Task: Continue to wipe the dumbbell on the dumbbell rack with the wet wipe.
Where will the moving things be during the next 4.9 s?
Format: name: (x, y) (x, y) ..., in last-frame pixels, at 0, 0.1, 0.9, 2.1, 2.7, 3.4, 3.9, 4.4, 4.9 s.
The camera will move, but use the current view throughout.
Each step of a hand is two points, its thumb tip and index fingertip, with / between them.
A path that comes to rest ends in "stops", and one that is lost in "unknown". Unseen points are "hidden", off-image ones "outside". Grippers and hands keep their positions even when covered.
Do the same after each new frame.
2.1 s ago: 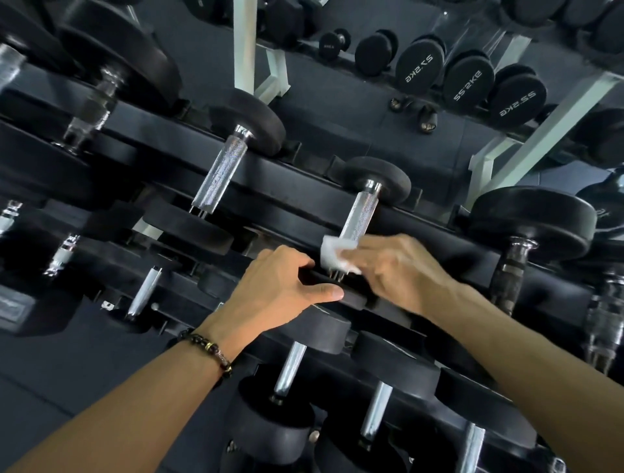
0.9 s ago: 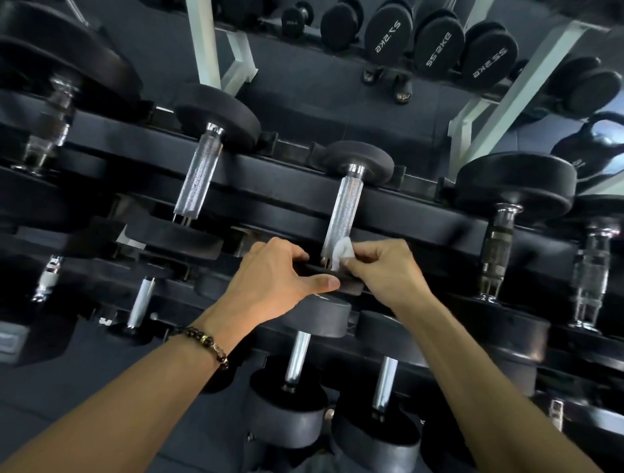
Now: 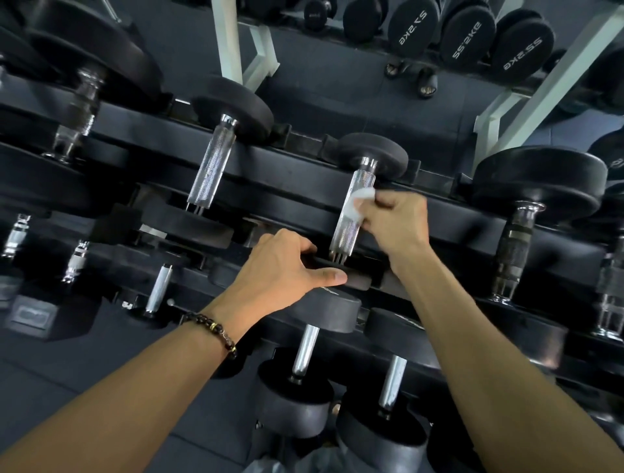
white wet wipe: (358, 204) (361, 192) (361, 202) (345, 236) (346, 184) (360, 183) (370, 177) (365, 194) (345, 244)
left hand: (347, 273)/(316, 244) (347, 272)/(315, 244) (348, 273)/(315, 244) (335, 230)/(338, 201) (338, 181)/(345, 172) (368, 178)/(365, 187) (379, 163)/(368, 177) (376, 191)/(362, 199) (339, 253)/(328, 251)
right hand: (351, 203)/(350, 204) (356, 182)/(354, 189) (360, 193)/(359, 220) (352, 237)/(339, 225) (355, 248)/(353, 252) (341, 253)/(352, 257) (340, 255)/(353, 259) (340, 255)/(353, 261) (341, 256)/(359, 258)

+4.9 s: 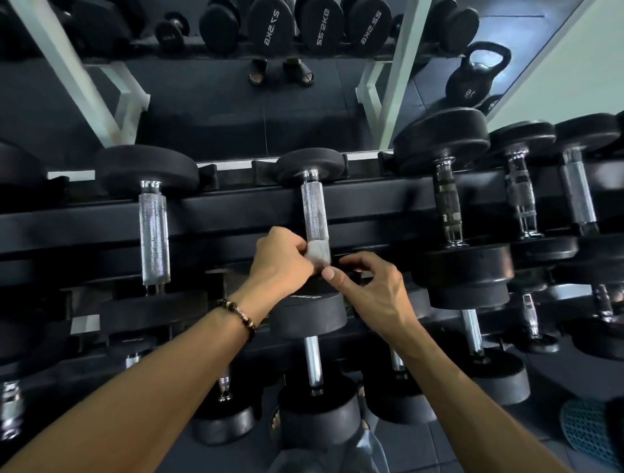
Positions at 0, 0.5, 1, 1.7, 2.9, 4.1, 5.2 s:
white wet wipe: (318, 254) (300, 217) (309, 190) (301, 250) (304, 176) (300, 197) (169, 282)
left hand: (316, 264)/(306, 267) (305, 218)/(312, 223) (300, 192)/(309, 185) (293, 246)/(313, 247) (313, 176)/(300, 178) (314, 196)/(303, 196) (155, 271)/(165, 267)
right hand: (326, 268)/(337, 261) (329, 268)/(337, 262) (330, 269)/(338, 262) (329, 267)/(337, 260) (324, 269)/(338, 250) (318, 269)/(332, 260) (173, 299)/(174, 280)

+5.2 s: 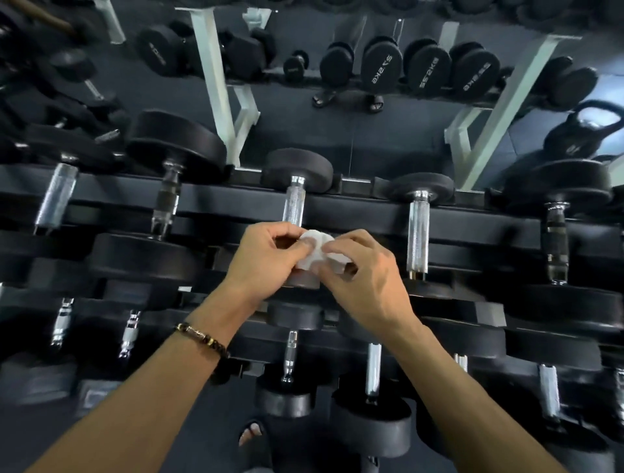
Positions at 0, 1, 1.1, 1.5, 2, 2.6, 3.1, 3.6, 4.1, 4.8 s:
white wet wipe: (318, 251) (276, 251) (276, 239) (280, 222) (279, 206) (280, 203) (287, 187) (296, 209) (295, 209) (294, 218)
left hand: (311, 240)/(318, 239) (285, 266)/(261, 232) stops
right hand: (318, 264)/(320, 250) (288, 255)/(278, 253) (283, 234)/(280, 238) (288, 215)/(285, 223) (301, 210)/(283, 208) (300, 204)/(287, 203) (300, 194)/(297, 190) (307, 213)/(296, 208) (291, 205)/(296, 212) (294, 214)/(297, 220)

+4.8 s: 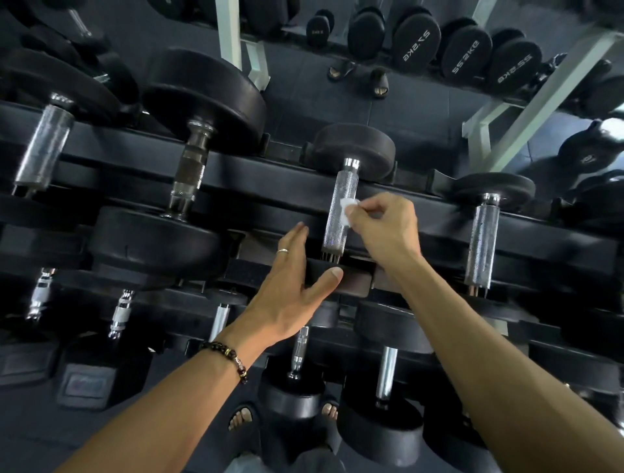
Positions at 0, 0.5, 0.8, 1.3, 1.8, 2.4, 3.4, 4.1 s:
white wet wipe: (348, 211) (357, 179) (357, 177) (347, 206) (348, 240) (353, 191) (343, 234) (330, 206)
left hand: (339, 269)/(305, 223) (339, 269)/(304, 223) (341, 269)/(305, 222) (344, 270)/(304, 222) (345, 268)/(303, 221) (337, 268)/(304, 223) (345, 224)/(355, 234) (337, 209)/(334, 206)
right hand: (348, 205)/(352, 213) (357, 174)/(357, 182) (361, 175)/(362, 177) (355, 206)/(353, 208) (347, 240)/(351, 245) (360, 189)/(352, 192) (348, 237)/(350, 228) (365, 260)/(354, 263)

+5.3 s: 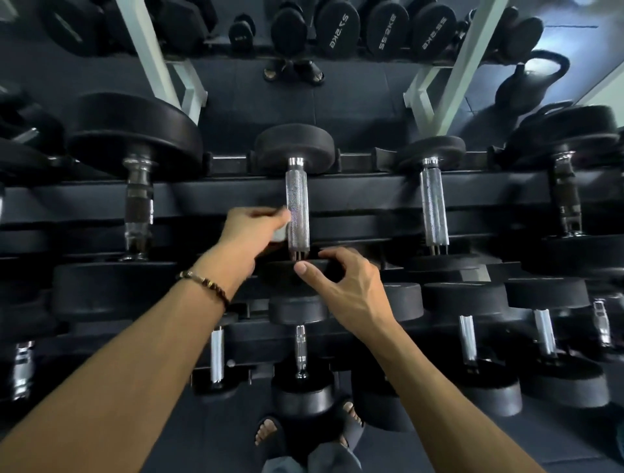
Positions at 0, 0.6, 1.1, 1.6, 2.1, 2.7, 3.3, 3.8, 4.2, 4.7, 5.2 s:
white wet wipe: (280, 230) (283, 210) (281, 220) (288, 245) (283, 243) (279, 193) (282, 207) (292, 182) (278, 239) (169, 252) (142, 184)
left hand: (294, 212)/(288, 214) (278, 204)/(295, 198) (282, 211)/(292, 208) (288, 247)/(291, 243) (275, 252)/(291, 242) (277, 204)/(281, 188) (283, 209)/(291, 198) (296, 167)/(294, 173) (275, 232)/(277, 227) (155, 248)/(172, 239) (87, 251)/(119, 242)
right hand: (298, 262)/(315, 252) (300, 264)/(316, 250) (300, 263)/(318, 251) (302, 262)/(319, 253) (300, 261)/(316, 253) (301, 262)/(318, 251) (300, 260)/(317, 250) (301, 261)/(318, 250) (296, 259)/(315, 238) (182, 257)/(172, 242) (146, 190)/(147, 177)

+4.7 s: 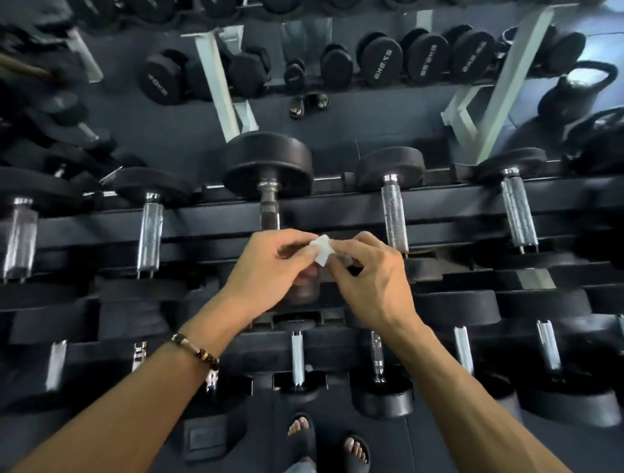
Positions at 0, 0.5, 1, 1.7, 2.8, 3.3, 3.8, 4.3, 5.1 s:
white wet wipe: (322, 250) (279, 201) (261, 193) (263, 246) (258, 242) (268, 203) (280, 222) (275, 245) (276, 237)
left hand: (315, 246)/(325, 239) (256, 252)/(261, 248) (249, 249)/(258, 256) (248, 249)/(254, 260) (246, 249)/(250, 265) (246, 250)/(248, 268) (246, 251)/(245, 271) (246, 253)/(242, 272) (245, 252)/(240, 274)
right hand: (329, 254)/(321, 243) (283, 206)/(282, 196) (272, 194)/(268, 201) (273, 242)/(265, 250) (268, 237)/(271, 239) (268, 200)/(271, 205) (286, 220)/(281, 232) (275, 253)/(281, 258) (270, 231)/(279, 247)

